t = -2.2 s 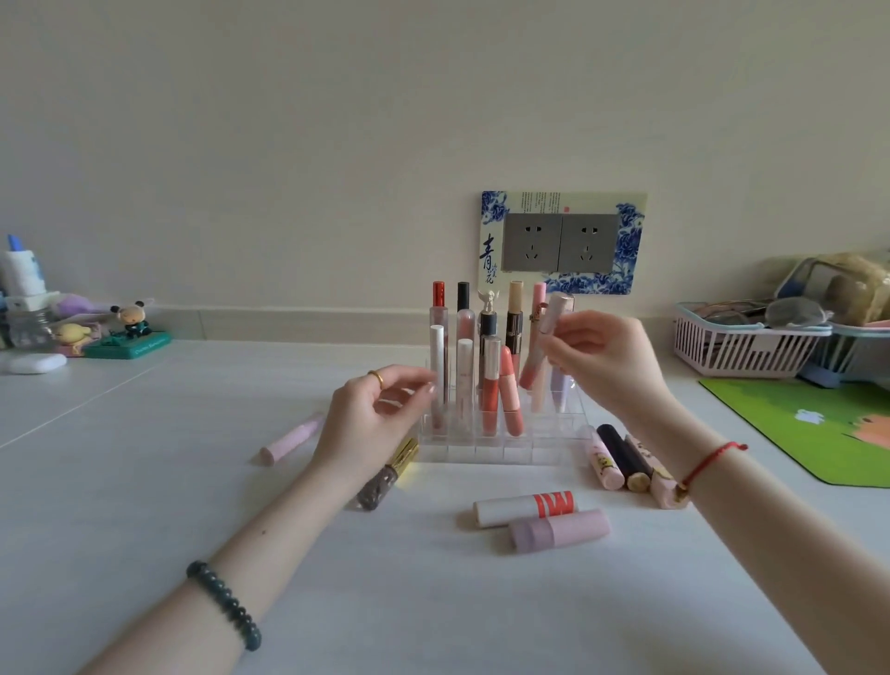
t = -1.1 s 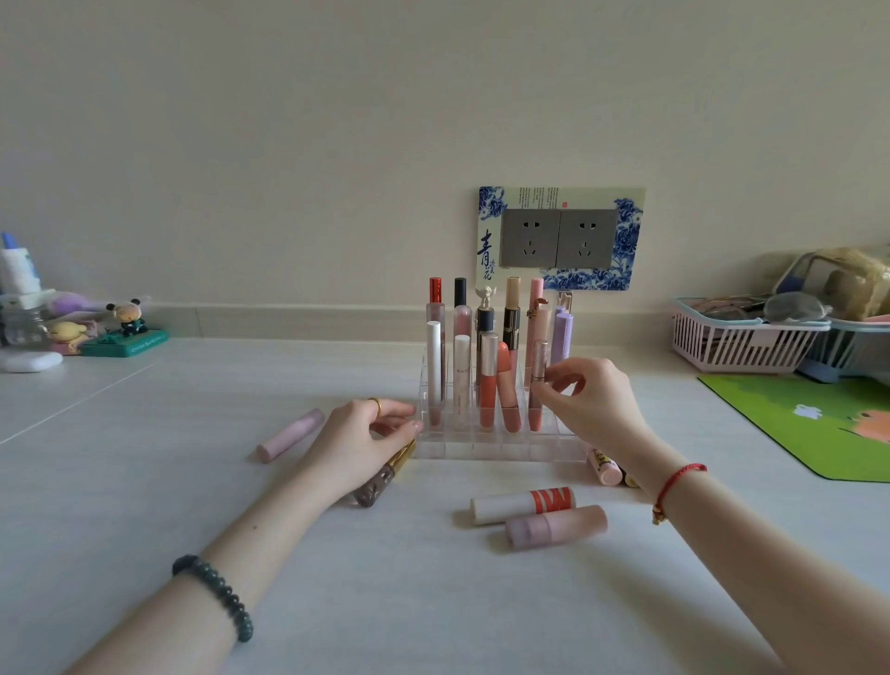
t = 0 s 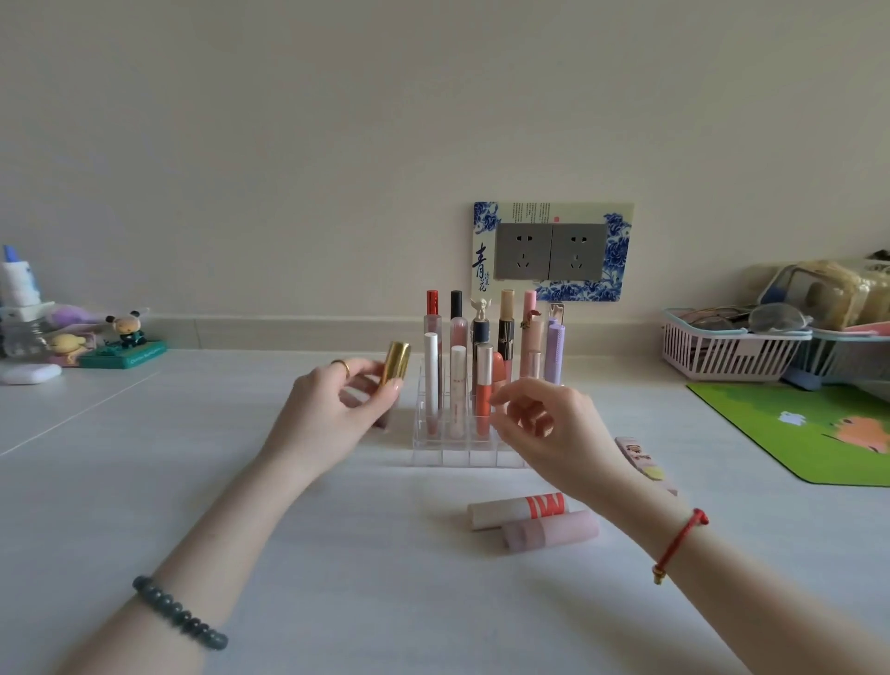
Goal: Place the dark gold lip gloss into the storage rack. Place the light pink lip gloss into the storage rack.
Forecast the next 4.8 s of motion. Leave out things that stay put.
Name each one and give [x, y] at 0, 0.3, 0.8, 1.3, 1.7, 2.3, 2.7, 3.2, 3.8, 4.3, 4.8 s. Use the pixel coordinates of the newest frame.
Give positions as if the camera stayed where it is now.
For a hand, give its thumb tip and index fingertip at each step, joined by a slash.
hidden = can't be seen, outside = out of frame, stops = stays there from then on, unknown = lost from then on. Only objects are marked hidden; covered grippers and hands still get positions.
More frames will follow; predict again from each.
dark lip gloss with gold cap: [391, 381] [458, 406] [573, 333] [562, 392] [561, 404] [564, 429] stops
light pink lip gloss: [290, 446] [290, 446] [290, 446] [290, 446] [290, 446] [302, 434] [340, 400] [420, 398] [426, 419] [426, 428] [428, 428]
left hand: [400, 380]/[393, 379] [467, 407]/[468, 393] [418, 400]/[417, 389] [420, 431]/[415, 409] [420, 433]/[416, 409] [309, 426]/[302, 431] [350, 386]/[347, 386] [423, 382]/[417, 390] [423, 405]/[428, 396] [424, 412]/[426, 397] [425, 412]/[427, 400]
right hand: [493, 414]/[483, 404] [464, 408]/[459, 391] [569, 323]/[576, 314] [555, 380]/[556, 376] [552, 390]/[558, 384] [580, 369]/[582, 359] [587, 366]/[581, 357] [587, 368]/[578, 359] [581, 378]/[578, 367] [568, 369]/[568, 351] [482, 483]/[476, 470]

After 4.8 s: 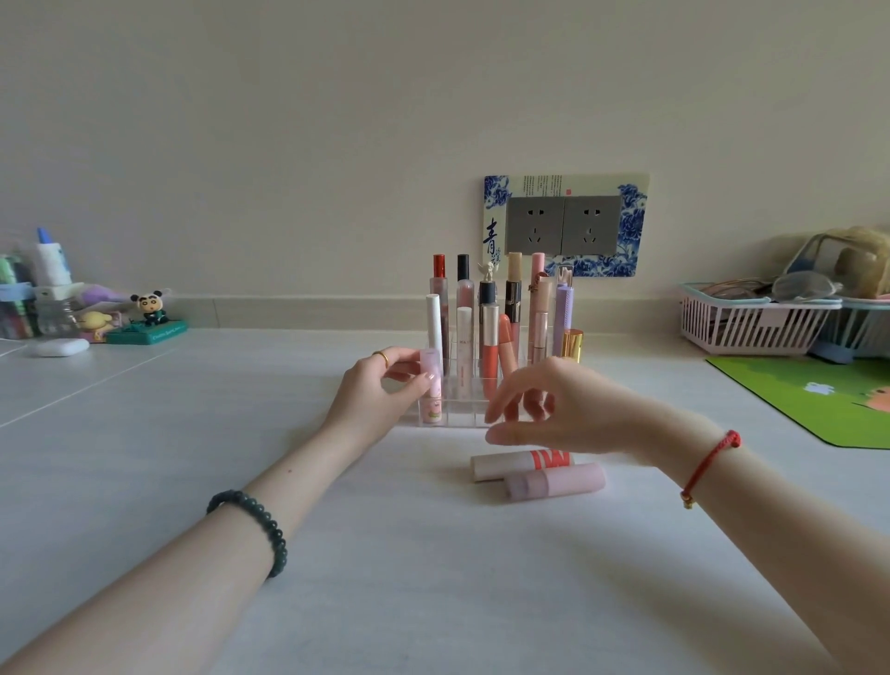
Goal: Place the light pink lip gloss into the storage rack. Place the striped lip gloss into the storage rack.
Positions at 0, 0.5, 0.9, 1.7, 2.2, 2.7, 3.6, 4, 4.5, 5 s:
white lip gloss with red stripes: [521, 463] [499, 470] [511, 413] [463, 381] stops
light pink lip gloss: [555, 482] [555, 482] [555, 482] [555, 482] [555, 482] [555, 482] [519, 324] [491, 373] [491, 386] [492, 387]
left hand: [431, 371]/[432, 358] [431, 372]/[433, 362] [429, 371]/[431, 362] [412, 364]/[422, 381] [412, 364]/[419, 389] [409, 367]/[419, 392] [417, 363]/[422, 398] [441, 410]/[425, 378] [436, 410]/[423, 377] [431, 409]/[419, 376]
right hand: [484, 432]/[479, 422] [469, 462]/[461, 453] [474, 386]/[457, 375] [460, 340]/[465, 331] [453, 350]/[462, 342] [537, 442]/[525, 422] [506, 318]/[513, 308] [481, 364]/[485, 353] [484, 371]/[492, 373] [581, 306]/[578, 299]

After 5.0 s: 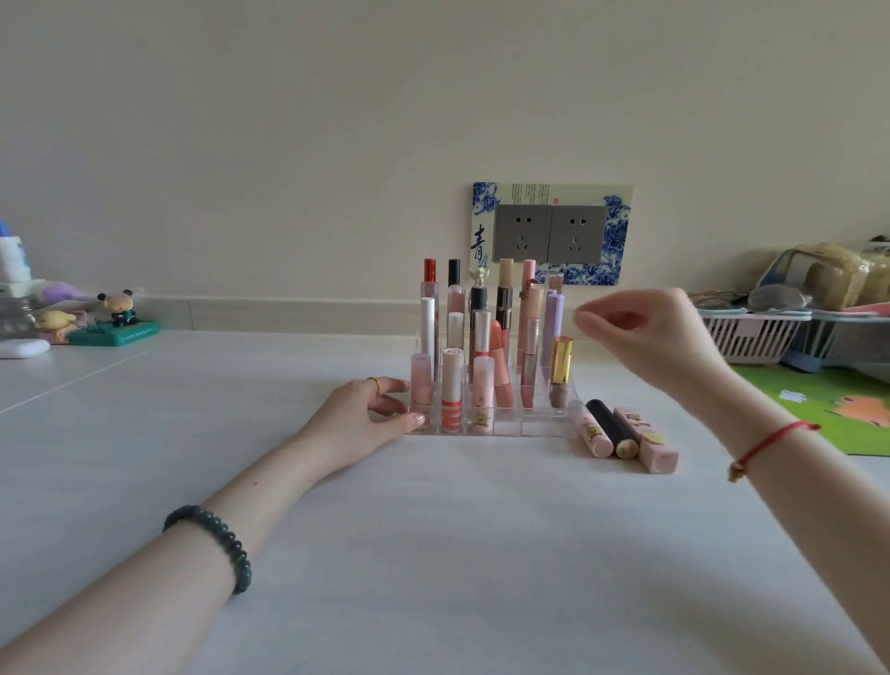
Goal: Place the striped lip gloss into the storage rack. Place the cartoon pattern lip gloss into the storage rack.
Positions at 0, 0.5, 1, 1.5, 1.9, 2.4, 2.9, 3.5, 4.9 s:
square cartoon pattern lip gloss: [647, 440] [661, 446] [678, 442] [631, 397] [526, 362] [507, 390] stops
right hand: [575, 314]/[571, 307] [615, 409]/[623, 414] [642, 411]/[651, 422] [631, 368]/[630, 371] [517, 330]/[525, 333] [492, 364]/[509, 367] [495, 374]/[503, 359] [468, 357]/[481, 353] [590, 394]/[598, 392]

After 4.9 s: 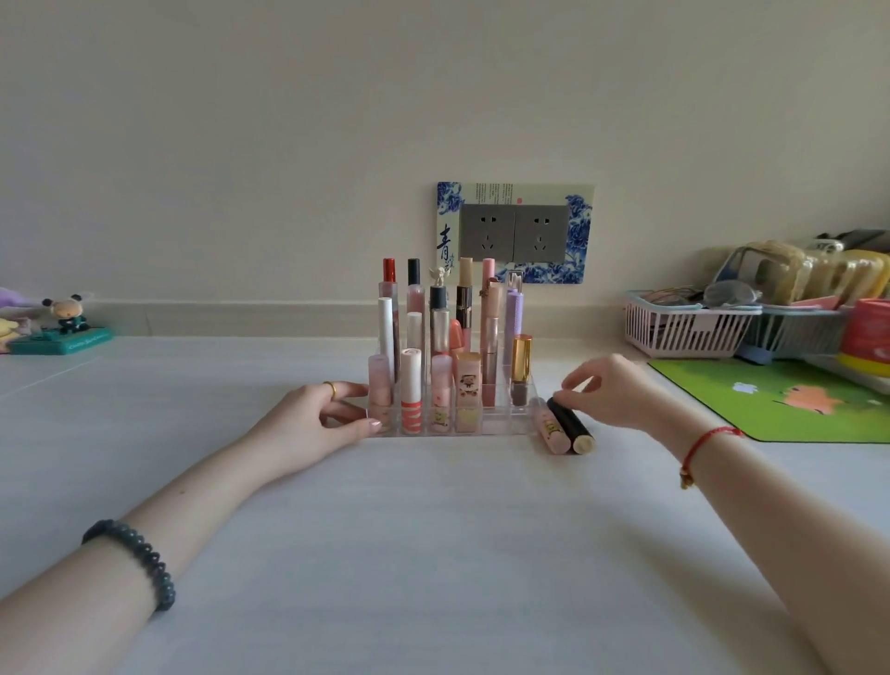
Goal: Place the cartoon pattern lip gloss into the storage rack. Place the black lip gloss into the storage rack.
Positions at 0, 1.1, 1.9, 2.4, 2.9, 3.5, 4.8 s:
black lip gloss: [570, 425] [506, 363] [496, 390] stops
light pink lip gloss: [551, 427] [551, 427] [551, 427] [553, 430] [565, 410] [542, 348] [527, 392]
left hand: [377, 425]/[370, 388] [381, 426]/[373, 388] [381, 425]/[376, 388] [379, 428]/[373, 390] [379, 429]/[377, 392] [379, 427]/[376, 388] [377, 384]/[365, 361]
right hand: [550, 391]/[559, 389] [505, 346]/[505, 324] [487, 367]/[495, 343] [538, 415]/[545, 381] [554, 413]/[578, 404] [541, 338]/[546, 326] [514, 366]/[530, 369]

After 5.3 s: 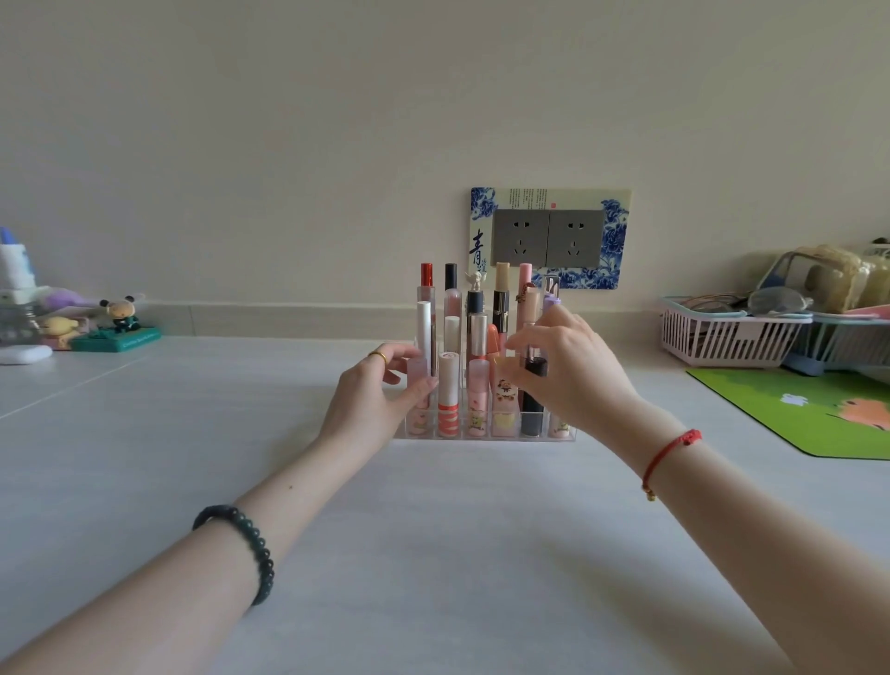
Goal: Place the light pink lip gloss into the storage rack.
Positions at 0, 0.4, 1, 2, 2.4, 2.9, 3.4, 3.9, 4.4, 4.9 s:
rounded orange-coral lipstick: [492, 342] [492, 342] [496, 339] [506, 344] [507, 345] [505, 345] [514, 345] [504, 343] stops
left hand: [431, 377]/[422, 354] [433, 381]/[427, 358] [427, 391]/[403, 361] [429, 415]/[409, 381] stops
right hand: [493, 359]/[500, 342] [492, 361]/[499, 345] [492, 318]/[480, 301] [493, 336]/[495, 323] [492, 333]/[496, 321] [488, 332]/[494, 320] [497, 331]/[503, 322] [488, 331]/[487, 321] stops

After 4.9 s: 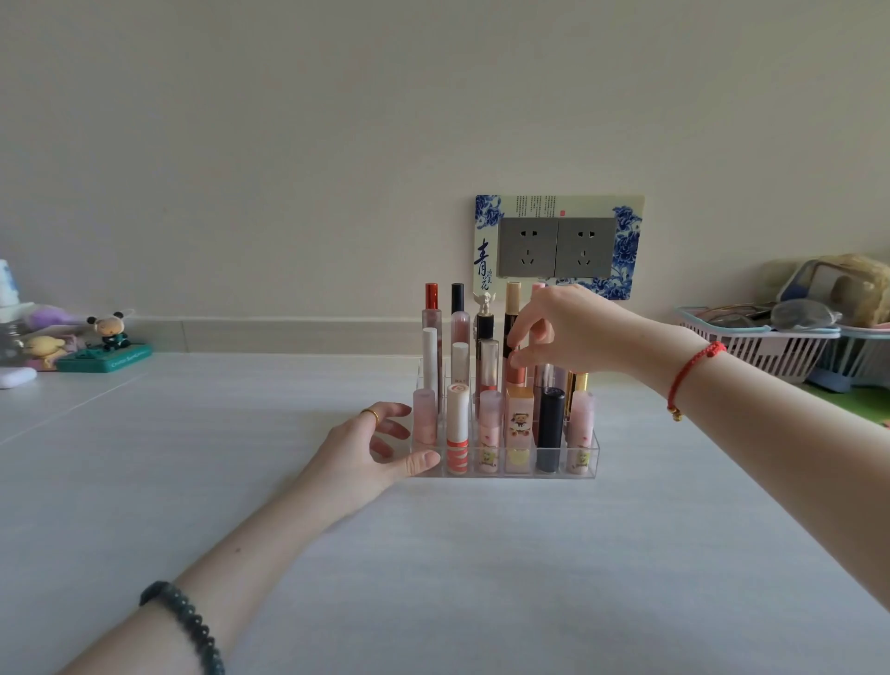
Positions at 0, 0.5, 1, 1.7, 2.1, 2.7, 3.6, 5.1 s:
left hand: [440, 455]/[414, 408] [438, 454]/[413, 409] [437, 456]/[414, 410] [436, 457]/[415, 411] [437, 457]/[415, 412] [435, 448]/[415, 418] [468, 397]/[445, 391] [462, 392]/[446, 390]
right hand: [504, 356]/[500, 341] [530, 354]/[527, 347] [531, 352]/[530, 347] [566, 374]/[561, 366] [561, 375]/[560, 369] [584, 407]/[591, 389] [574, 438]/[591, 431] [573, 435]/[588, 427]

